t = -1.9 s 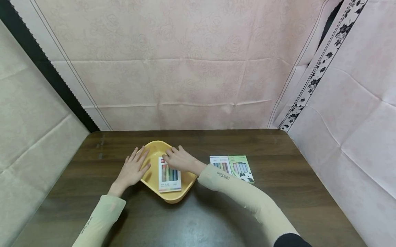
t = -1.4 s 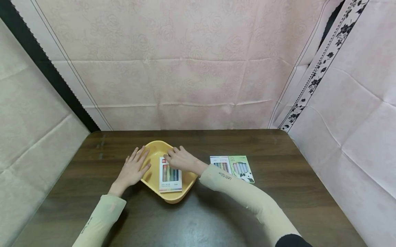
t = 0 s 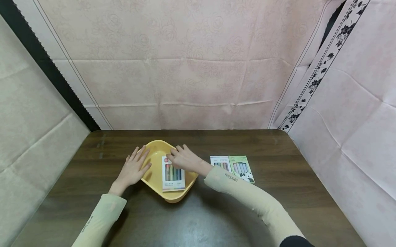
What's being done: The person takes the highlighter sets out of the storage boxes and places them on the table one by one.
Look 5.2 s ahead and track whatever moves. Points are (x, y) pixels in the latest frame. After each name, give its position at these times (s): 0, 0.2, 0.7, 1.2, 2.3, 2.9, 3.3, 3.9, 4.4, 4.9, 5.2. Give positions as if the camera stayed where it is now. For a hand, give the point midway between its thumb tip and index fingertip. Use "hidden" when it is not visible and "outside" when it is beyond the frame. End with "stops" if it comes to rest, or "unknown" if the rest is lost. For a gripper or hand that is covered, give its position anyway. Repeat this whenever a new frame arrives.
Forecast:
white highlighter set box: (173, 173) (173, 173) (175, 173) (176, 173) (179, 169) (181, 165) (182, 164) (185, 161) (189, 162) (193, 160) (196, 161)
right hand: (169, 160) (169, 159) (169, 160) (170, 161) (175, 156) (179, 152) (180, 151) (185, 147) (189, 147) (193, 146) (195, 146)

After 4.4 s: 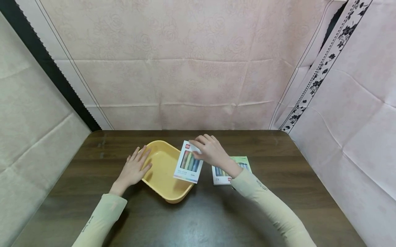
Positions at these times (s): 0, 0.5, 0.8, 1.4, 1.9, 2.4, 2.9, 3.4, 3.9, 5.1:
white highlighter set box: (189, 162) (194, 161) (196, 161) (200, 162) (203, 163) (207, 164) (212, 165) (215, 167) (219, 168) (231, 166)
right hand: (189, 147) (194, 146) (196, 146) (201, 147) (204, 148) (208, 149) (213, 151) (216, 153) (220, 154) (231, 152)

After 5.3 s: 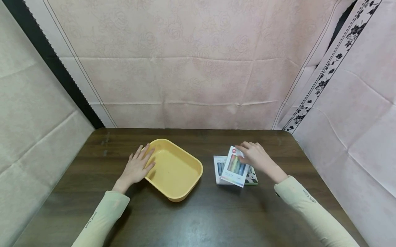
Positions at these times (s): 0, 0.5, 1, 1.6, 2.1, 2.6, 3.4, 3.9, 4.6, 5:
white highlighter set box: (236, 166) (242, 166) (246, 167) (251, 166) (254, 166) (258, 166) (266, 167) stops
right hand: (236, 152) (241, 153) (245, 153) (249, 152) (252, 153) (255, 152) (260, 154) (262, 155) stops

